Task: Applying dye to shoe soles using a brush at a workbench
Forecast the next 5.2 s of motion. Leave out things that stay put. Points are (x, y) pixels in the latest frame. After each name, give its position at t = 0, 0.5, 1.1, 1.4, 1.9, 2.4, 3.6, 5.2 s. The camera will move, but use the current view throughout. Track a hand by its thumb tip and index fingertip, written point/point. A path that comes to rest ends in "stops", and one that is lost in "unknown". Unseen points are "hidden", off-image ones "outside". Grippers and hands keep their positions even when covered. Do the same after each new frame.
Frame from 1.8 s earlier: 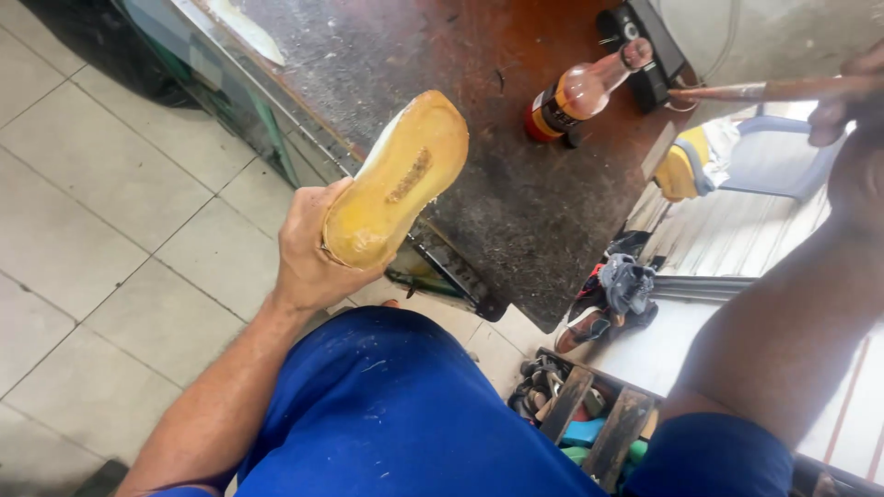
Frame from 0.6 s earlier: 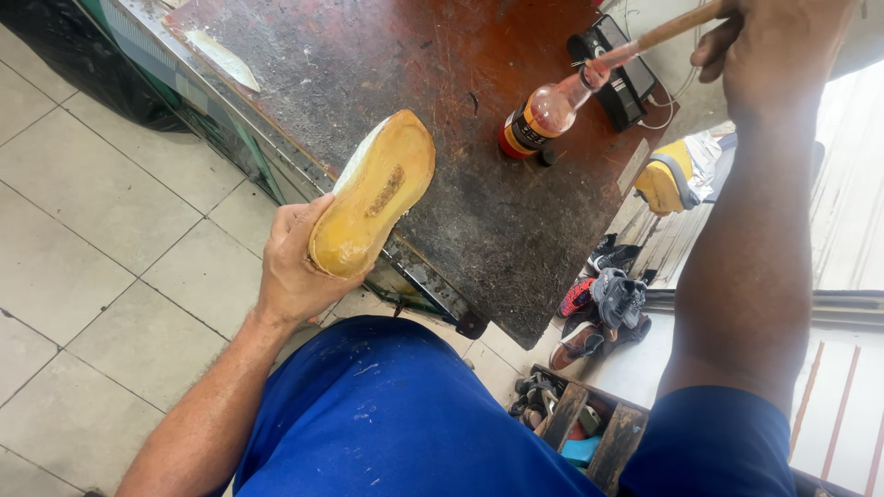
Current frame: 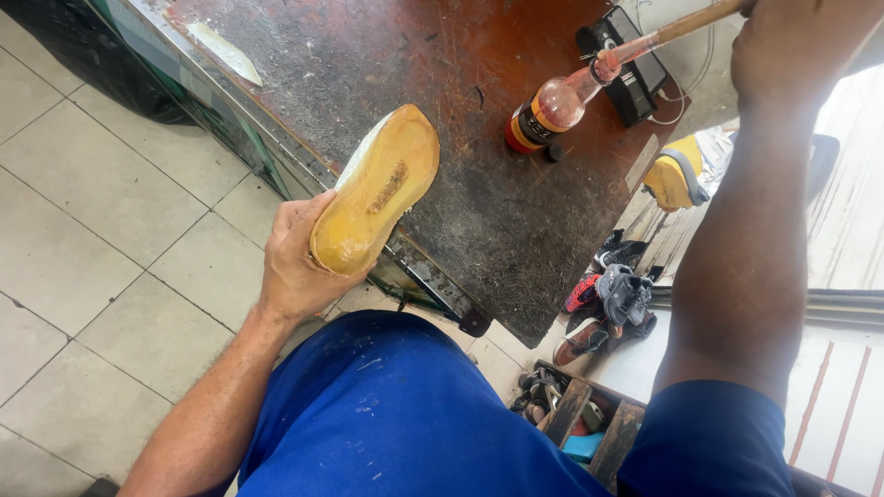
long wooden-handled brush: (684, 26) (683, 31) (663, 17) (695, 31) (659, 40) (649, 39) (796, 54) hidden
right hand: outside outside/(745, 5) outside outside (679, 18)/(666, 30) (656, 28)/(621, 4) (836, 27)/(810, 40) unknown

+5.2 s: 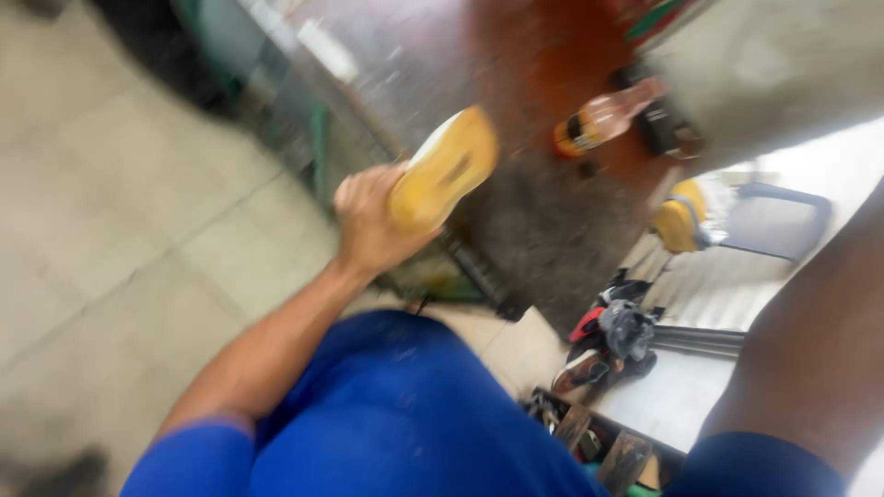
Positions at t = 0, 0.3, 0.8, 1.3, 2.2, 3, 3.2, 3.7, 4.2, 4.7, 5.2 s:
white shoe with yellow sole: (442, 168) (440, 169) (439, 165) (443, 165) (445, 163) (447, 157) (444, 156) (445, 171) (438, 173) (424, 180) (409, 209)
long wooden-handled brush: hidden (578, 167) (548, 177) (559, 184) (551, 181) (583, 165) (580, 167) (563, 181) (585, 173) (595, 135) (570, 135)
left hand: (443, 228)/(410, 172) (439, 229)/(404, 168) (435, 228)/(401, 166) (439, 220)/(406, 155) (443, 209)/(425, 142) (450, 211)/(417, 145) (449, 214)/(417, 145) (446, 214)/(429, 147) (442, 220)/(429, 139) (403, 202)/(385, 110) (384, 171)/(396, 98)

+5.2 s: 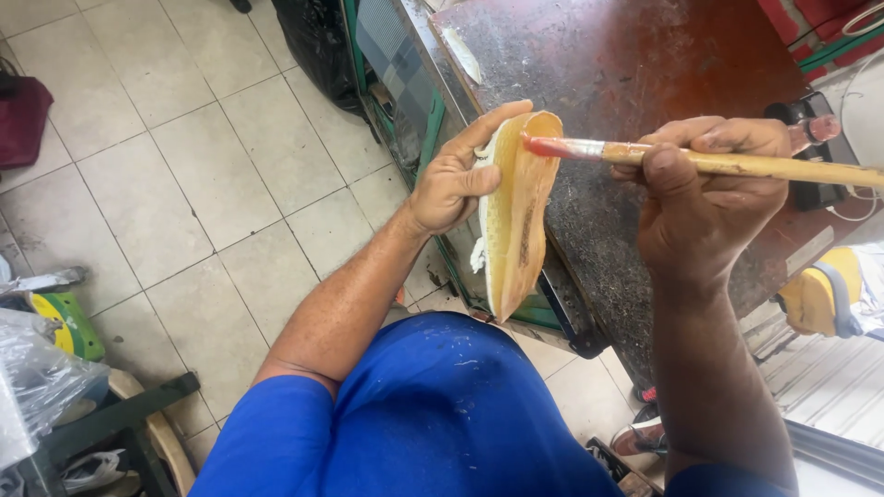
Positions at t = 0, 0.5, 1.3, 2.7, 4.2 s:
white shoe with yellow sole: (514, 214) (522, 217) (508, 220) (501, 146) (502, 181)
long wooden-handled brush: (711, 163) (625, 262) (678, 268) (546, 312) (644, 231)
left hand: (498, 173)/(524, 105) (491, 121)/(516, 94) (494, 131)/(530, 108) (439, 86)/(461, 57) (469, 96)/(476, 76)
right hand: (658, 145)/(710, 153) (567, 210)/(602, 223) (618, 220)/(642, 236) (504, 272)/(531, 276) (611, 221)/(637, 220)

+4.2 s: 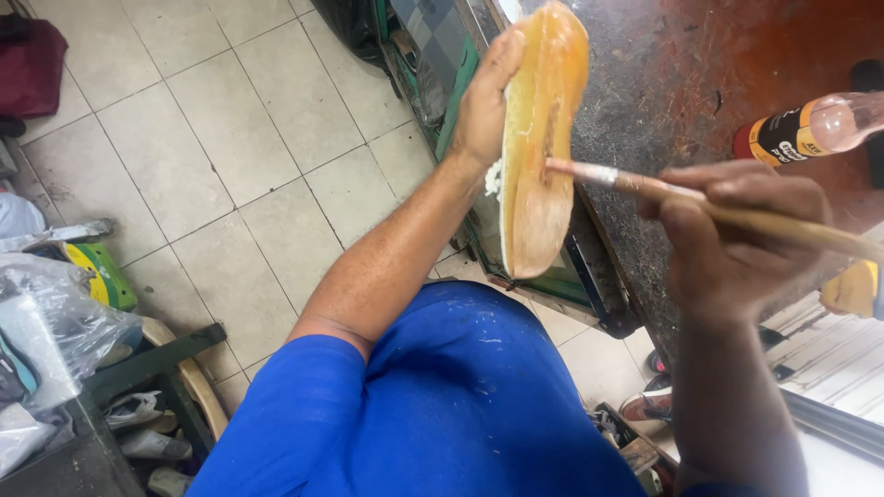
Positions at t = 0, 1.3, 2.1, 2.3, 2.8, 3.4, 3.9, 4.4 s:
white shoe with yellow sole: (541, 142) (529, 211) (512, 213) (519, 218) (532, 221) (543, 207) (502, 216) (435, 205)
long wooden-handled brush: (718, 210) (773, 158) (790, 163) (802, 148) (766, 165) (695, 273) (638, 282) (475, 353)
left hand: (512, 40)/(519, 17) (528, 119)/(572, 99) (513, 124)/(555, 106) (521, 132)/(569, 113) (537, 130)/(575, 110) (521, 123)/(544, 127) (475, 134)/(501, 151) (409, 121)/(445, 138)
right hand: (677, 196)/(711, 197) (744, 116)/(771, 137) (762, 128)/(802, 142) (777, 112)/(810, 131) (709, 154)/(745, 164) (638, 268)/(665, 287) (594, 279)/(616, 317) (411, 326)/(427, 332)

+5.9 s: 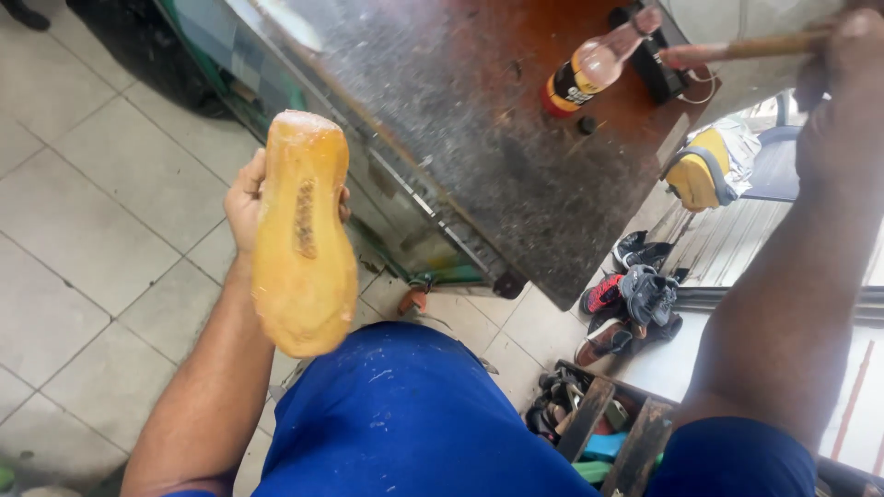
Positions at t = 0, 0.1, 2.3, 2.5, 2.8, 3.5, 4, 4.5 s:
white shoe with yellow sole: (304, 232) (308, 223) (408, 147) (412, 151) (410, 151) (414, 151) stops
long wooden-handled brush: (780, 46) (793, 25) outside (654, 86) (562, 113) (561, 151) (564, 134) (544, 112)
left hand: (268, 157)/(318, 165) (275, 138)/(343, 151) (382, 104)/(438, 124) (382, 113)/(438, 130) (383, 114)/(435, 128) (386, 120)/(434, 130) (391, 118)/(424, 117) (395, 122)/(427, 114)
right hand: (857, 31)/(811, 42) (865, 2)/(819, 9) (842, 8)/outside (690, 83)/(680, 72) (505, 115)/(519, 110) (495, 148)/(500, 156) (502, 117)/(506, 122) (479, 128)/(485, 131)

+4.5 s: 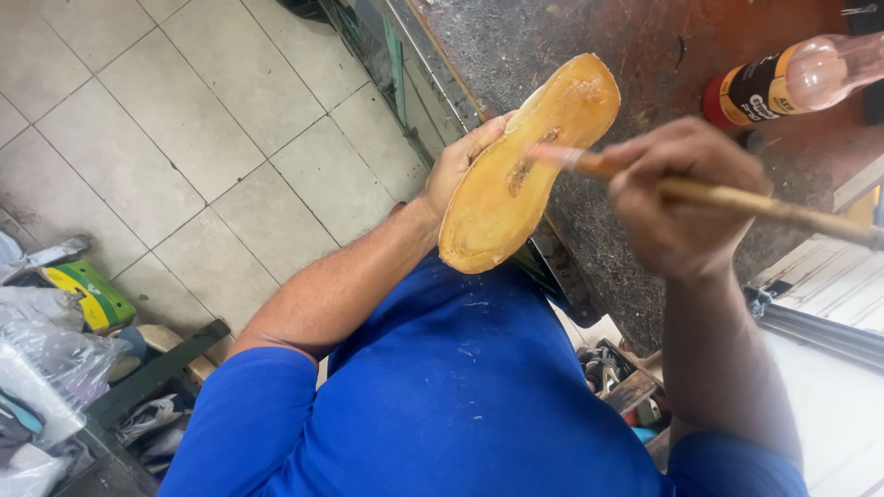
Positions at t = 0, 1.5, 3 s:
long wooden-handled brush: (711, 195) (851, 117) outside
left hand: (502, 123)/(543, 116) (498, 131)/(540, 128) (487, 126)/(537, 137)
right hand: (610, 184)/(618, 196) (738, 75)/(775, 81) outside

